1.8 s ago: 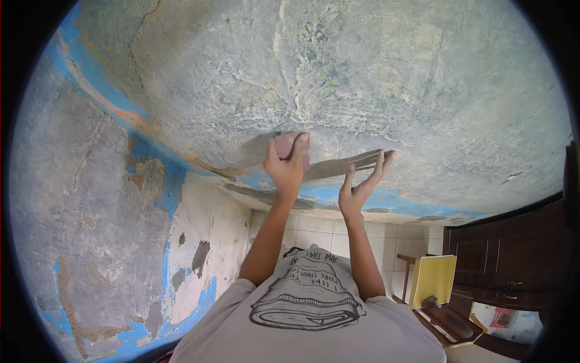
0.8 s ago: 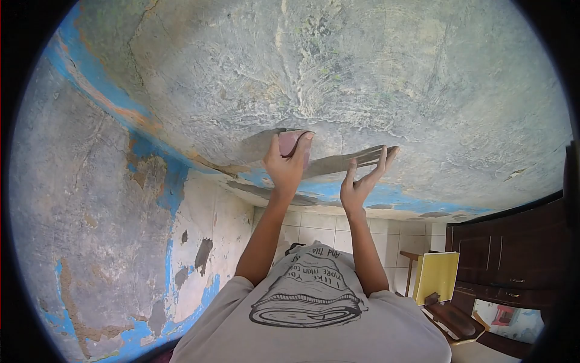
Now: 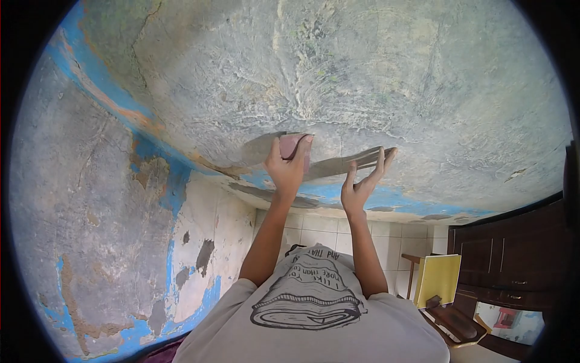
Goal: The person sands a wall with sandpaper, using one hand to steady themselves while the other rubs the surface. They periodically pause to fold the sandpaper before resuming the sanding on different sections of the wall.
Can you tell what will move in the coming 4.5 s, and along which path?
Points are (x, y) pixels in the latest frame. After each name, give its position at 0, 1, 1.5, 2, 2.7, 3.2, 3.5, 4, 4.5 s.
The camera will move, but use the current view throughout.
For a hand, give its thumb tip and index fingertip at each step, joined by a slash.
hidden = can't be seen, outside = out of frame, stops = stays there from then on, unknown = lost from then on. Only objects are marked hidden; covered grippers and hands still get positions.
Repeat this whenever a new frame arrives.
reddish-brown sandpaper sheet: (294, 149) (293, 148) (296, 153) (295, 170) (340, 183) (319, 169) (330, 154) (327, 151) (334, 151)
left hand: (309, 138)/(293, 146) (308, 136)/(293, 141) (309, 137)/(295, 141) (286, 163)/(286, 159) (322, 183)/(319, 181) (299, 168)/(294, 160) (267, 155)/(256, 138) (286, 152)/(254, 129) (288, 152)/(256, 131)

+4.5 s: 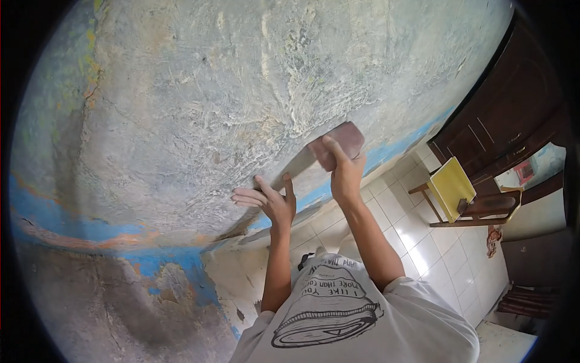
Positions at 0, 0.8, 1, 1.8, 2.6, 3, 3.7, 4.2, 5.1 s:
reddish-brown sandpaper sheet: (336, 146) (321, 155) (334, 147) (312, 159) (327, 149) (313, 180) (355, 196) (389, 192) (386, 217)
left hand: (286, 175)/(250, 176) (288, 176)/(251, 176) (288, 175)/(250, 176) (293, 176)/(251, 176) (294, 176)/(252, 174) (295, 207)/(270, 193) (340, 208)/(337, 196) (374, 197)/(377, 189) (378, 220)/(377, 217)
right hand: (325, 141)/(323, 140) (310, 149)/(310, 150) (323, 141)/(323, 139) (303, 151)/(304, 152) (317, 140)/(316, 142) (303, 174)/(300, 181) (356, 186)/(349, 190) (402, 180)/(399, 166) (394, 224)/(385, 209)

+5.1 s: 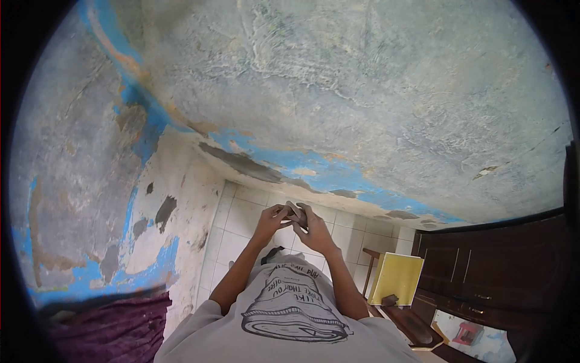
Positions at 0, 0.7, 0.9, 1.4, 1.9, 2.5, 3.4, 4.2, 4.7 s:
reddish-brown sandpaper sheet: (295, 214) (328, 136) (324, 128) (320, 126) (319, 125) (313, 126) stops
left hand: (287, 211)/(290, 209) (267, 136)/(268, 132) (257, 113)/(249, 98) (262, 114)/(240, 98) (268, 122)/(243, 99) (268, 128)/(246, 102) unknown
right hand: (294, 225)/(300, 207) (326, 130)/(340, 127) (320, 118)/(333, 119) (319, 113)/(325, 119) stops

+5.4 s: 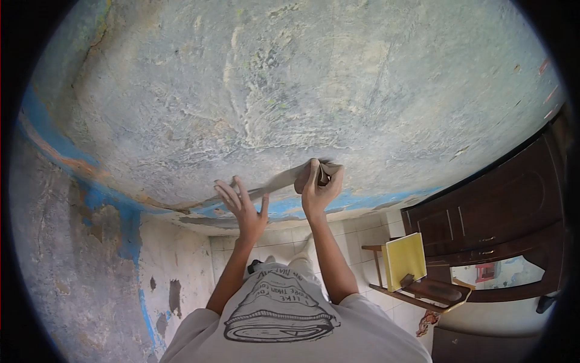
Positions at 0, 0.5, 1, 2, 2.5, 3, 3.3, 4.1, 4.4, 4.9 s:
reddish-brown sandpaper sheet: (314, 175) (312, 178) (316, 174) (310, 179) (327, 166) (321, 178) (319, 177) (324, 174) (323, 176) (326, 172)

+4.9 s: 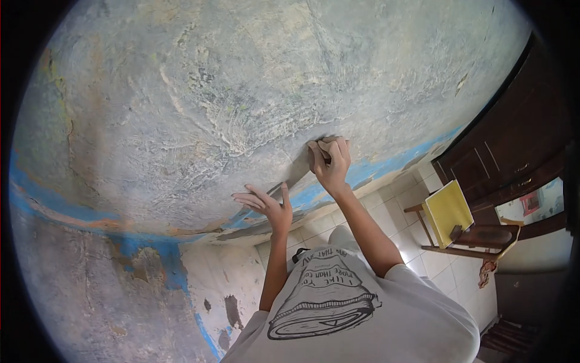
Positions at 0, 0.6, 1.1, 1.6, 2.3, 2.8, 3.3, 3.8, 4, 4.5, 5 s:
reddish-brown sandpaper sheet: (325, 151) (327, 148) (327, 154) (326, 145) (351, 210) (405, 246) (410, 270) (400, 291) (410, 279) (457, 212) (452, 207)
right hand: (312, 145)/(319, 150) (312, 142)/(321, 147) (312, 147)/(320, 152) (309, 141)/(318, 146) (347, 197)/(353, 203) (409, 238)/(406, 234) (416, 262)/(412, 260) (415, 292)/(413, 288) (420, 274)/(419, 274) (459, 202)/(455, 212) (452, 198)/(450, 210)

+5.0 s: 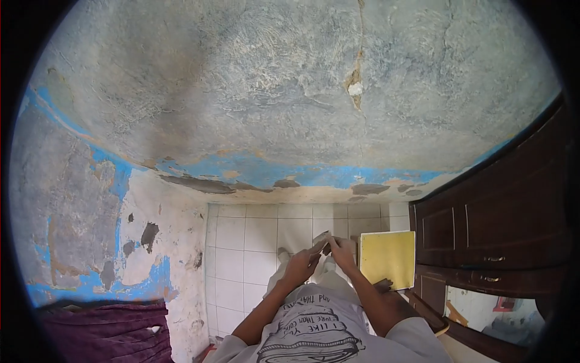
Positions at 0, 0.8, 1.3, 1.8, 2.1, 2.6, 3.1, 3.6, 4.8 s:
reddish-brown sandpaper sheet: (323, 243) (210, 107) (268, 112) (290, 82) (286, 68) (309, 112) (315, 96) (303, 24) (292, 22)
left hand: (317, 259)/(321, 252) (224, 118)/(209, 91) (293, 117)/(275, 100) (319, 88)/(293, 72) (317, 70)/(286, 55) (331, 117)/(312, 102) (337, 102)/(316, 85) (339, 41)/(306, 18) (325, 39)/(300, 11)
right hand: (328, 234)/(324, 246) (293, 166)/(296, 154) (345, 146)/(339, 144) (384, 131)/(385, 125) (385, 133)/(402, 124) (369, 133)/(397, 123) (376, 144)/(399, 124) (395, 137)/(411, 122) (403, 138)/(421, 128)

